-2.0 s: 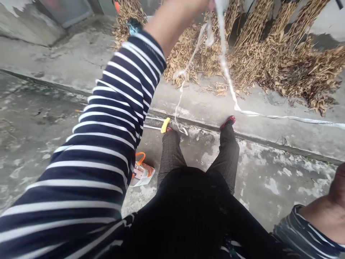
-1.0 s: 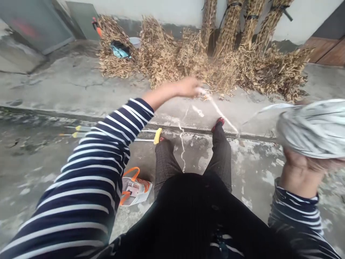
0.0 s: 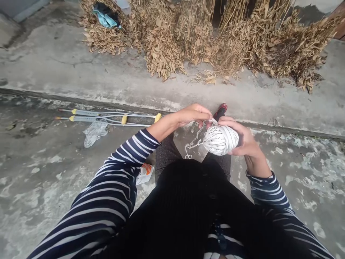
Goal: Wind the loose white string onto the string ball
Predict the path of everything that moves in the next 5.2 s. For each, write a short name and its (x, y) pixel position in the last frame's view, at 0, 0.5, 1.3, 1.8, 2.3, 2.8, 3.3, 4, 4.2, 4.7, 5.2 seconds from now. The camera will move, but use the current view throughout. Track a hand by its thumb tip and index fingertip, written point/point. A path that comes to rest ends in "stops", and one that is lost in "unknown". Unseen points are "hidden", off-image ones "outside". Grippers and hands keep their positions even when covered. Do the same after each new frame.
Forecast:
white string ball: (220, 140) (216, 140) (222, 149) (225, 147) (252, 141) (216, 128) (222, 121) (223, 123) (226, 119) (231, 105) (236, 85)
loose white string: (197, 137) (195, 138) (195, 124) (198, 140) (195, 138) (191, 142) (190, 146) (191, 145) (191, 144) (195, 141) (198, 134)
left hand: (212, 119)/(211, 124) (207, 122)/(209, 125) (196, 122)/(197, 124) (202, 140)/(201, 142) (194, 139)/(194, 141) (211, 127)/(215, 117) (216, 116)/(220, 109) (209, 117)/(214, 114) (208, 117)/(211, 115) (212, 118)/(213, 119) (215, 117)/(210, 120)
right hand: (227, 156)/(218, 125) (221, 157)/(211, 123) (229, 168)/(220, 136) (232, 168)/(223, 135) (263, 163)/(247, 120) (221, 144)/(218, 119) (225, 134)/(223, 108) (228, 135)/(223, 110) (230, 128)/(226, 107) (236, 114)/(232, 85) (241, 90)/(234, 68)

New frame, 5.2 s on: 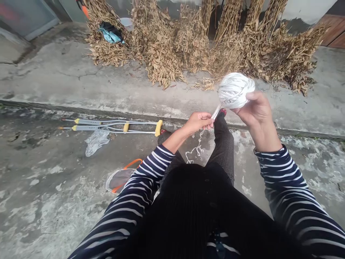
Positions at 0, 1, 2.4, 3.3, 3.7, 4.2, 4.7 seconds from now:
white string ball: (236, 91) (216, 85) outside (229, 100) (231, 125) (241, 142) (257, 129)
loose white string: (202, 138) (196, 129) (192, 85) (209, 123) (204, 147) (205, 155) (207, 147)
left hand: (217, 121)/(213, 124) (215, 104)/(213, 109) (191, 102)/(189, 104) (216, 108)/(215, 114) (215, 136)/(213, 139) (214, 154)/(214, 155) (209, 147)/(208, 149)
right hand: (241, 94)/(233, 75) (214, 101)/(216, 77) (326, 34)/outside (231, 109)/(232, 89) (233, 135)/(231, 112) (241, 156)/(243, 130) (259, 142)/(259, 118)

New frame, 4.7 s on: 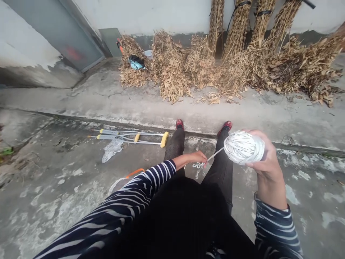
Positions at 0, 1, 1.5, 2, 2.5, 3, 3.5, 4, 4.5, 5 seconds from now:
white string ball: (244, 147) (343, 84) outside (320, 107) (251, 114) (232, 113) (223, 106) (227, 107) (215, 124) (205, 141)
loose white string: (205, 162) (194, 131) (209, 65) (203, 120) (201, 149) (197, 151) (196, 141) (204, 141) (190, 145) (192, 149)
left hand: (207, 162)/(206, 164) (192, 138)/(189, 139) outside unknown
right hand: (244, 163)/(248, 135) (329, 122)/(338, 81) outside (308, 129)/(332, 102) (250, 124)/(258, 101) (230, 124)/(236, 102) (221, 114)/(227, 97) (220, 116)/(230, 98) (215, 134)/(214, 119) (199, 150)/(204, 134)

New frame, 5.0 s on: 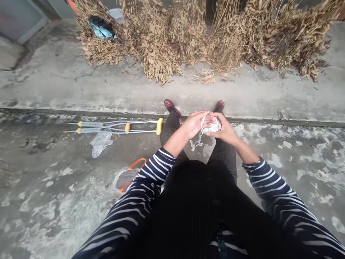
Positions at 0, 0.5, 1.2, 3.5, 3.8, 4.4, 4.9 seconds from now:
white string ball: (212, 124) (228, 114) (261, 68) (298, 59) (251, 75) (240, 88) (214, 121)
loose white string: (201, 133) (196, 136) (208, 126) hidden (213, 141) (211, 128) (202, 101)
left hand: (210, 111)/(212, 115) (203, 131)/(197, 138) (217, 112)/(219, 115) unknown
right hand: (207, 133)/(210, 116) (226, 123)/(226, 109) (245, 85)/(258, 56) (278, 79)/(308, 39) (236, 90)/(250, 61) (229, 100)/(239, 81) (214, 129)/(212, 113)

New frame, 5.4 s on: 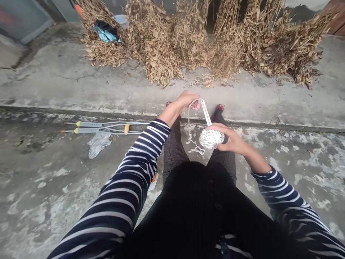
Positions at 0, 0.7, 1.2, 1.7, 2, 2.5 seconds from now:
white string ball: (211, 137) (211, 134) (223, 125) (236, 120) (246, 119) (251, 95)
loose white string: (190, 115) (195, 146) (195, 147) (197, 137) (200, 137) (202, 139)
left hand: (201, 99)/(199, 103) (207, 135)/(209, 131) (205, 130)/(207, 135) (206, 120)/(210, 124) (209, 115)/(213, 118) (213, 133)/(214, 136)
right hand: (214, 146)/(207, 128) (214, 140)/(214, 125) (228, 127)/(222, 114) (243, 126)/(235, 107) (256, 127)/(248, 103) (244, 104)/(259, 84)

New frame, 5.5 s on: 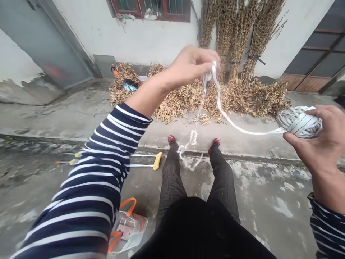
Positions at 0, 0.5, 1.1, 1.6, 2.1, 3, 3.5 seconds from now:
white string ball: (300, 122) (285, 132) (250, 126) (230, 132) (233, 131) (219, 134) (220, 132)
loose white string: (208, 81) (188, 95) (205, 170) (209, 162) (201, 172) (202, 163) (202, 169)
left hand: (192, 50)/(197, 69) (190, 87)/(191, 93) (210, 163)/(212, 159) (216, 154)/(216, 160) (206, 168)/(207, 169) (212, 148)/(210, 150) (210, 158)/(207, 161)
right hand: (274, 130)/(304, 110) (277, 139)/(286, 124) (242, 134)/(250, 118) (226, 140)/(230, 123) (227, 139)/(234, 126) (213, 141)/(218, 128) (215, 141)/(215, 129)

